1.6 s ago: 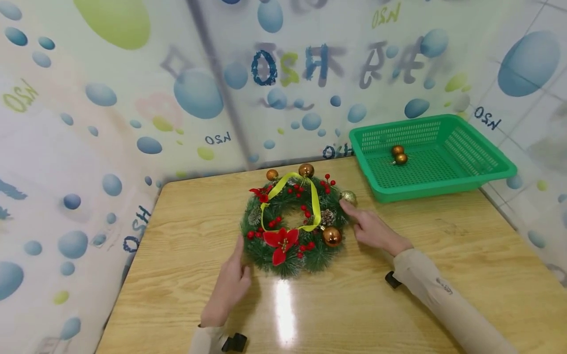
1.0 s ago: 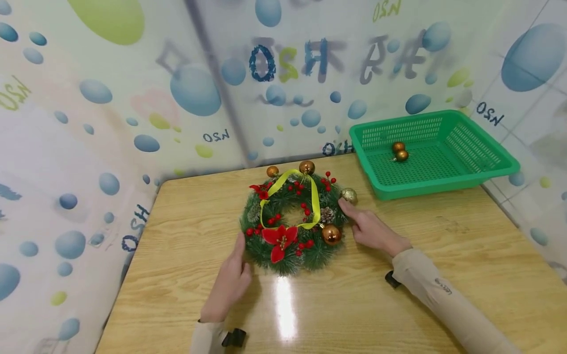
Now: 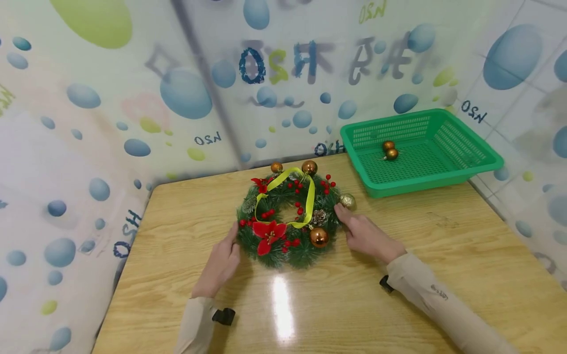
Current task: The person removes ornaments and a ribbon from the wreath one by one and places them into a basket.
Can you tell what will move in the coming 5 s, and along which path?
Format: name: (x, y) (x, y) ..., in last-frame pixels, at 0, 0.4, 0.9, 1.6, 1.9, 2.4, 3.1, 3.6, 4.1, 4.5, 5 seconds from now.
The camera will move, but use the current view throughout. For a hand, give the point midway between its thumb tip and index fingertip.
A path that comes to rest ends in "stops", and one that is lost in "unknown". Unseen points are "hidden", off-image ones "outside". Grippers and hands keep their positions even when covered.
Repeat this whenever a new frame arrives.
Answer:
large shiny copper ball ornament: (319, 237) (315, 240) (312, 242) (311, 243) (311, 243) (311, 243) (311, 241) (312, 230) (306, 223) (303, 223) (313, 217)
left hand: (232, 231) (230, 225) (230, 221) (224, 227) (226, 243) (240, 248) stops
right hand: (337, 218) (337, 223) (337, 228) (337, 226) (335, 226) (322, 231) (302, 243) (305, 231) (300, 225) (297, 224) (308, 218)

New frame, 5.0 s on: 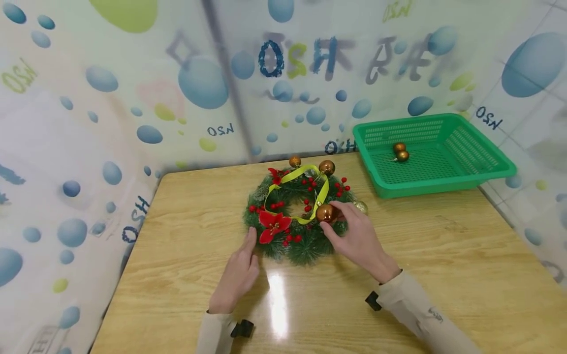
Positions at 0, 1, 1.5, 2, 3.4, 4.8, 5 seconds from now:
large shiny copper ball ornament: (325, 213) (385, 174) (410, 156) (425, 148) (429, 153) (414, 163) (414, 163)
right hand: (321, 214) (381, 173) (408, 157) (423, 147) (430, 147) (425, 152) (420, 153)

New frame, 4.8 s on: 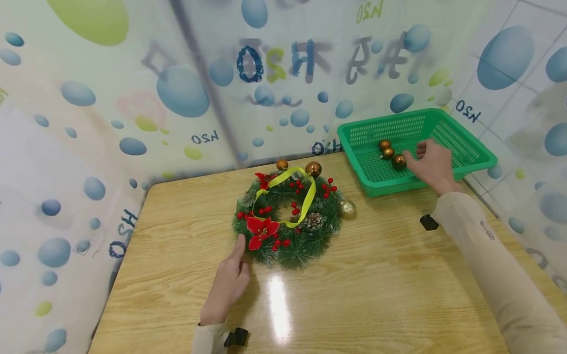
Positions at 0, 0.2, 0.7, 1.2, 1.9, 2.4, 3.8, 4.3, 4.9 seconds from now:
right hand: (407, 149) (403, 150) (390, 154) (382, 161) (360, 178) (346, 193) (344, 211) (344, 206) (341, 205)

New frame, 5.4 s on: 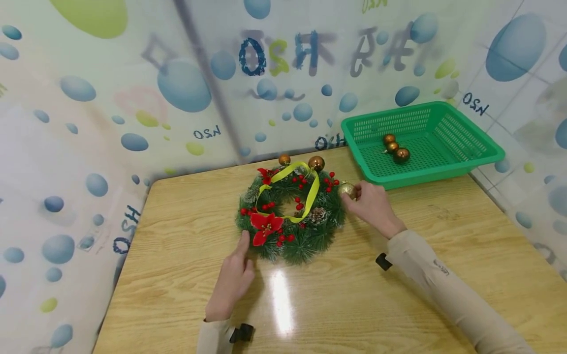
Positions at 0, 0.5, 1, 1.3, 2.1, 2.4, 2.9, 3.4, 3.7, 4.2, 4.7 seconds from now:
pale gold glitter ball ornament: (346, 191) (345, 186) (345, 182) (346, 179) (344, 175) (344, 171) (349, 165) (352, 163) (357, 160) (374, 152) (391, 149)
right hand: (343, 198) (343, 194) (343, 188) (343, 185) (340, 181) (341, 171) (344, 167) (350, 164) (355, 161) (373, 154) (388, 149)

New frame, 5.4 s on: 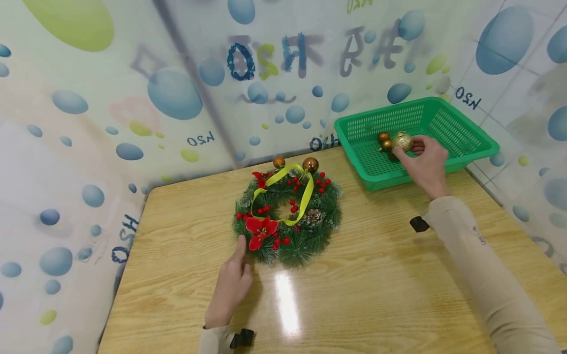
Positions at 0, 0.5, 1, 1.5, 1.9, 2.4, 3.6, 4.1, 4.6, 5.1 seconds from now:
pale gold glitter ball ornament: (402, 142) (415, 139) (420, 138) (423, 139) (434, 158) stops
right hand: (398, 143) (412, 139) (417, 139) (417, 142) (420, 140) (412, 138) (385, 145) (367, 152) (349, 161) (333, 173)

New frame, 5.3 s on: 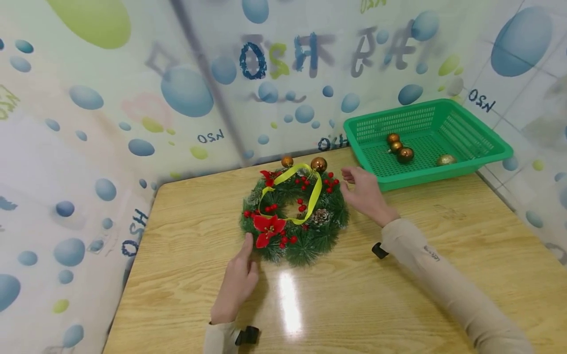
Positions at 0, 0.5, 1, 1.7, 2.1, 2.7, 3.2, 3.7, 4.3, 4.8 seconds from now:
left hand: (247, 247) (247, 247) (246, 245) (237, 232) (234, 225) (233, 217) (226, 239) (243, 247) (240, 241) (236, 235)
right hand: (337, 176) (331, 183) (331, 187) (333, 197) (333, 203) (333, 212) (339, 198) (332, 194) (333, 203) (335, 211)

